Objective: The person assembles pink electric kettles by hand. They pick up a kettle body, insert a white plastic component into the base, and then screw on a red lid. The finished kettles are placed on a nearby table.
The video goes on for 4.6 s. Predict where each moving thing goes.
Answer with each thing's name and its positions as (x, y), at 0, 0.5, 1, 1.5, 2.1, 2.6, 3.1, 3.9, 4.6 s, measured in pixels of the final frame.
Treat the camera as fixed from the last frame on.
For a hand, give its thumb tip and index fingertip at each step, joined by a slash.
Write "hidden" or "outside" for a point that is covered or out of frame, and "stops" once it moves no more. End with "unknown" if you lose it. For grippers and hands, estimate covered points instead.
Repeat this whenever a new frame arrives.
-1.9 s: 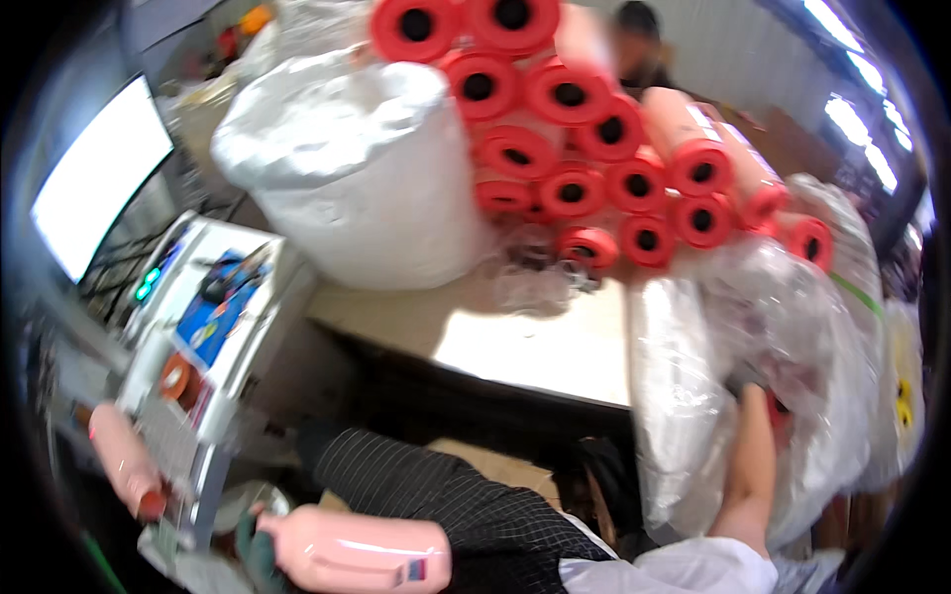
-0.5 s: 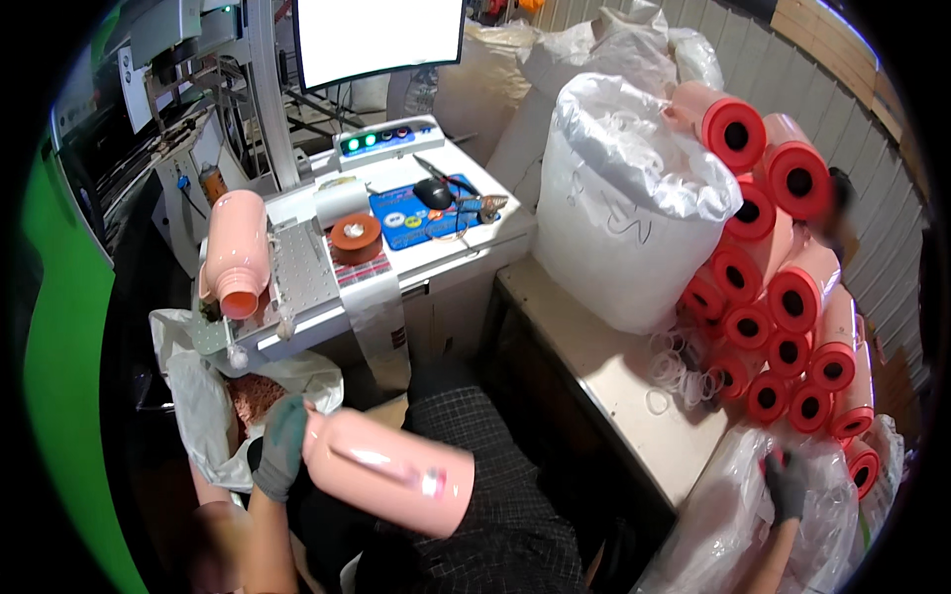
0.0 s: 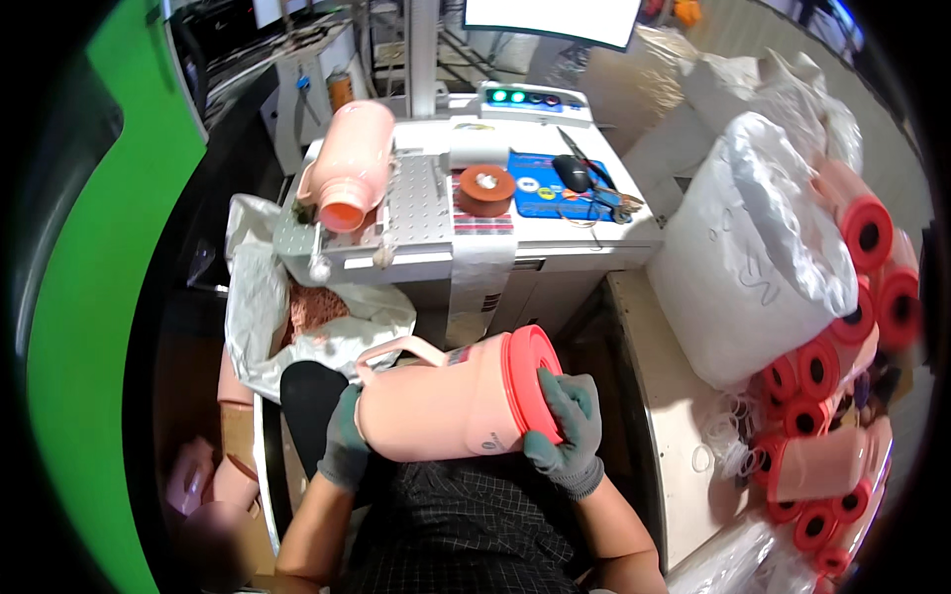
pink kettle body: (438, 404) (492, 409) (496, 445) (476, 407) (459, 408) (517, 429) (889, 409) (862, 385) (862, 385)
red screw-on lid: (535, 386) (596, 400) (599, 469) (575, 420) (574, 423) (613, 434) (857, 434) (856, 411) (856, 411)
pink kettle with red base: (817, 465) (817, 465) (817, 465) (817, 465) (817, 465) (817, 465) (817, 465) (758, 515) hidden
left hand: (404, 413)/(401, 393) (417, 401)/(414, 389) (403, 390)/(402, 374) (390, 378)/(390, 355) (366, 378)/(373, 353) (385, 405)/(388, 368) (481, 444)/(490, 410) (491, 421)/(496, 408) (457, 415)/(459, 409)
right hand: (513, 435)/(539, 375) (584, 445)/(598, 392) (681, 387)/(663, 322) (650, 401)/(634, 346) (775, 438)/(757, 382) (609, 448)/(620, 419) (876, 445)/(875, 425) (670, 554)/(732, 535) unknown

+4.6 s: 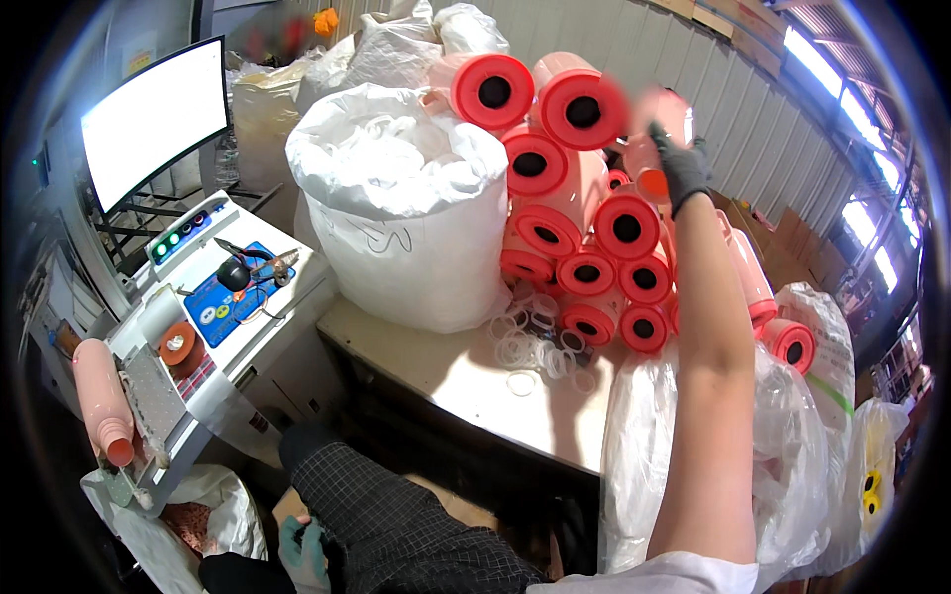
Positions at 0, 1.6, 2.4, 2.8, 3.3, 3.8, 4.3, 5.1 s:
pink kettle with red base: (658, 137) hidden hidden (600, 168) hidden hidden hidden hidden
pink kettle body: hidden outside (289, 564) (341, 550) (304, 581) outside (303, 587) (318, 562)
pink plastic sprue: hidden hidden (310, 537) (317, 515) (328, 482) (343, 441) hidden hidden
left hand: (307, 525)/(305, 520) outside (280, 588)/(237, 582) (364, 554)/(329, 525) (386, 574)/(338, 522) outside/(295, 564) outside/(290, 565) (333, 569)/(288, 525)
right hand: (647, 128)/(694, 141) (315, 547)/(308, 540) (319, 581)/(291, 504) (365, 552)/(352, 545) (391, 569)/(375, 562) (346, 443)/(324, 444) (278, 496)/(266, 474) (517, 365)/(524, 351)

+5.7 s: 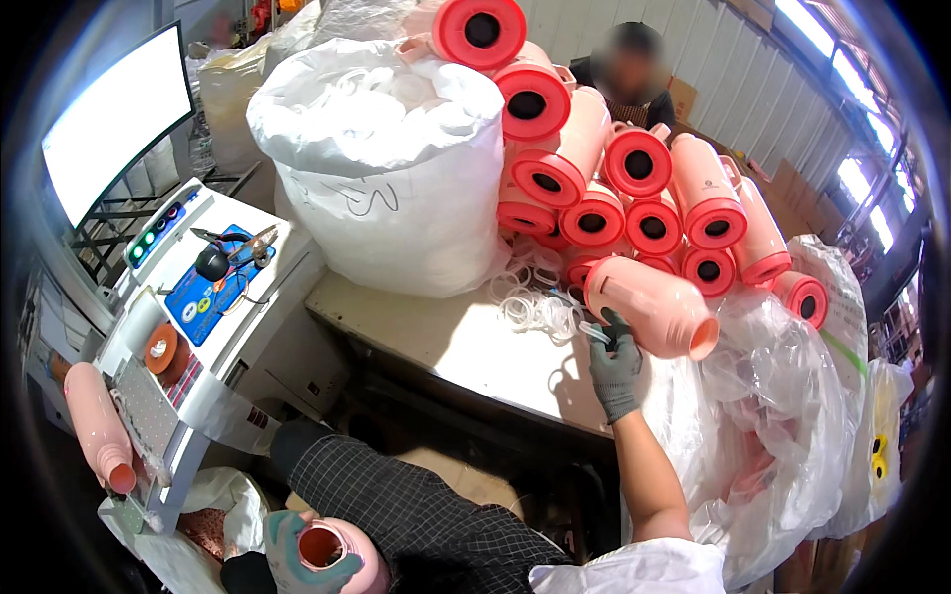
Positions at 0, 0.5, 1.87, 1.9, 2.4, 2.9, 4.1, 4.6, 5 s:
pink kettle with red base: (649, 304) (639, 336) hidden hidden hidden hidden hidden hidden hidden
pink kettle body: (339, 555) (345, 558) (345, 557) (345, 561) (302, 559) (301, 560) (338, 560) (302, 539) (302, 539)
white plastic ring: hidden hidden (373, 425) (350, 471) hidden hidden hidden hidden hidden
left hand: (358, 559)/(305, 519) (362, 557)/(311, 512) (364, 558)/(299, 525) (365, 559)/(309, 529) (363, 585)/(335, 582) (331, 575)/(306, 564) (253, 435)/(238, 437) (250, 457)/(239, 447) (268, 447)/(253, 442)
right hand: (600, 334)/(608, 314) (638, 371)/(663, 353) (391, 401)/(380, 412) (367, 442)/(355, 453) (347, 578)/(309, 566) outside/(322, 573) (425, 560)/(397, 533) (290, 433)/(278, 429) (290, 439)/(275, 433)

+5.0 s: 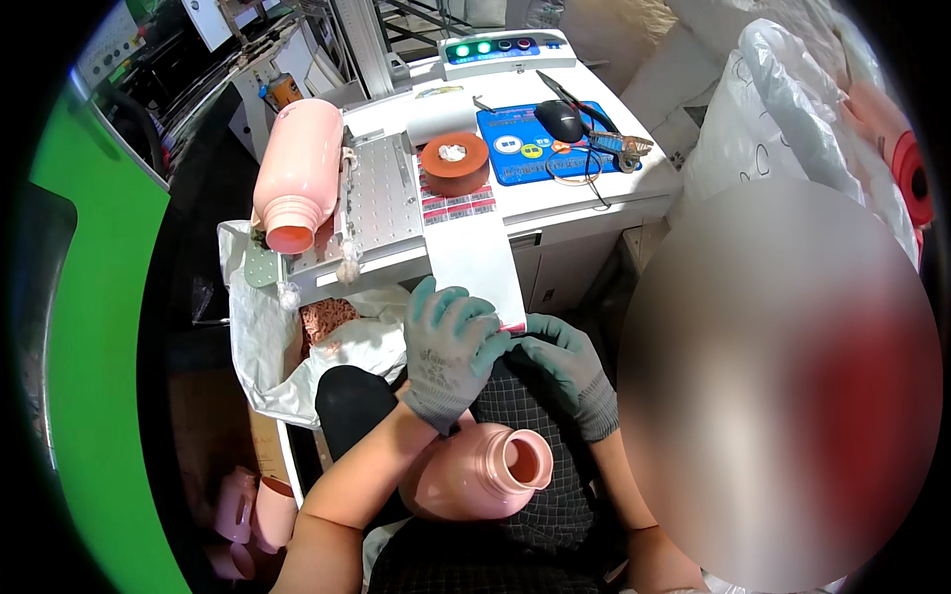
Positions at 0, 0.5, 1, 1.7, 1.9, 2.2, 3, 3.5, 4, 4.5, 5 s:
pink kettle body: (475, 472) (475, 472) (451, 472) (423, 482) (475, 427) (531, 293) (289, 165) (306, 166) stops
pink kettle body: (299, 171) (299, 171) (299, 171) (299, 171) (299, 171) (277, 174) (355, 520) (407, 489) (443, 454) (454, 464) (479, 474)
barcode sticker: (508, 331) (498, 373) (454, 414) (410, 452) (495, 344) (543, 186) hidden hidden hidden hidden hidden
left hand: (501, 338)/(493, 323) (487, 389)/(481, 379) (483, 528)/(475, 516) (366, 466)/(347, 476) (319, 386)/(278, 363) (317, 243)/(318, 215) (374, 493)/(346, 442) (353, 475)/(361, 405) (425, 392)/(443, 355) (455, 419)/(462, 381) (495, 427)/(488, 407)
right hand: (526, 346)/(511, 325) (560, 366)/(541, 356) (550, 525)/(568, 461) (508, 538)/(539, 458) (591, 469)/(570, 423) (649, 395)/(660, 312) (297, 252)/(274, 195) (386, 371)/(368, 322) outside (760, 577)/(759, 586) (753, 574)/(755, 581)

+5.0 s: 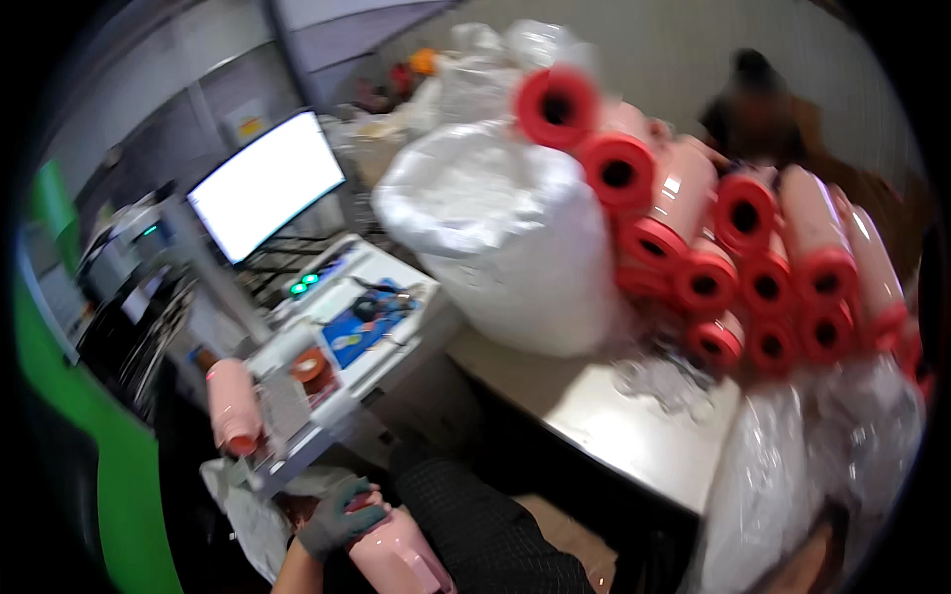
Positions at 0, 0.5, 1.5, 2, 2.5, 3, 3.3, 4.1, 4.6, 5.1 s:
pink kettle body: (398, 554) (373, 540) (355, 576) (374, 530) (344, 530) (329, 528) (327, 528) (372, 558) (378, 516) (829, 135)
red screw-on lid: hidden hidden (577, 483) (477, 498) (399, 492) (397, 484) (410, 484) (481, 534) (458, 460) (877, 236)
left hand: (378, 515)/(373, 507) (357, 526)/(358, 505) (279, 546)/(285, 536) (317, 556)/(322, 542) (337, 547)/(345, 545) (296, 554)/(310, 556) (281, 554)/(292, 552) (303, 552)/(307, 548) (305, 554)/(300, 534) (375, 539)/(360, 511)
right hand: (812, 455)/(823, 454) (806, 453)/(818, 437) (608, 458)/(588, 450) (476, 506)/(479, 483) (406, 521)/(395, 481) (396, 501)/(396, 469) (412, 490)/(410, 467) (535, 394)/(485, 355) (467, 475)/(467, 454) (893, 206)/(893, 200)

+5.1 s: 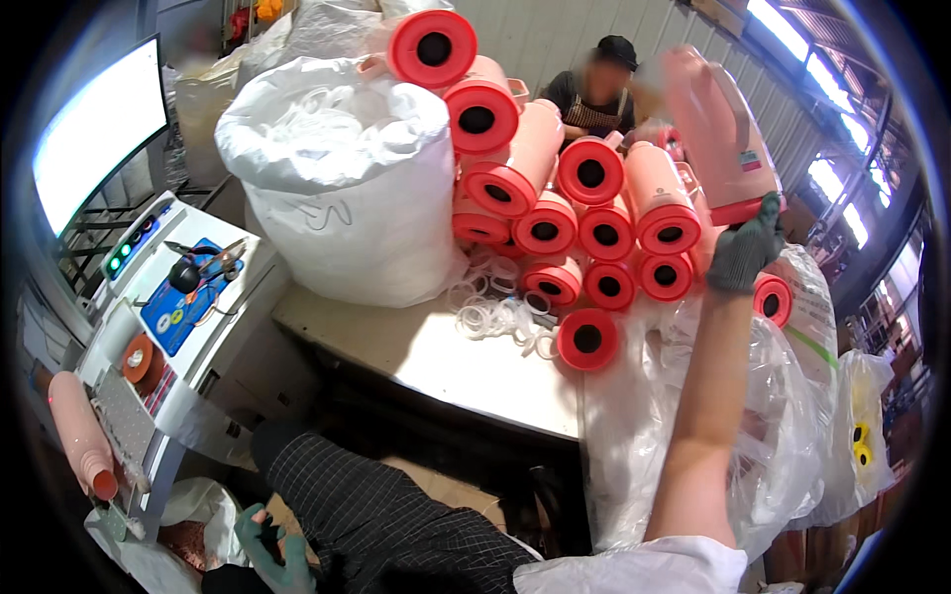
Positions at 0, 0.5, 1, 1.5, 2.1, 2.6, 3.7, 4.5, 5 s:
pink kettle body: (716, 131) (744, 183) (627, 172) hidden hidden hidden hidden hidden hidden
red screw-on lid: (746, 209) (777, 217) (635, 224) hidden hidden hidden hidden hidden hidden
pink kettle body: hidden hidden hidden outside outside (250, 572) (294, 586) (272, 578) (298, 587)
left hand: (287, 537)/(258, 508) (306, 534)/(286, 519) (317, 554)/(295, 538) outside outside outside (390, 544)/(342, 496) (337, 569)/(289, 532) outside/(333, 586)
right hand: (767, 191)/(766, 188) (763, 200)/(771, 217) (649, 237)/(654, 235) (346, 523)/(334, 514) (319, 577)/(305, 569) (282, 537)/(238, 464) (384, 549)/(369, 533) (414, 434)/(407, 414) (280, 506)/(265, 488)

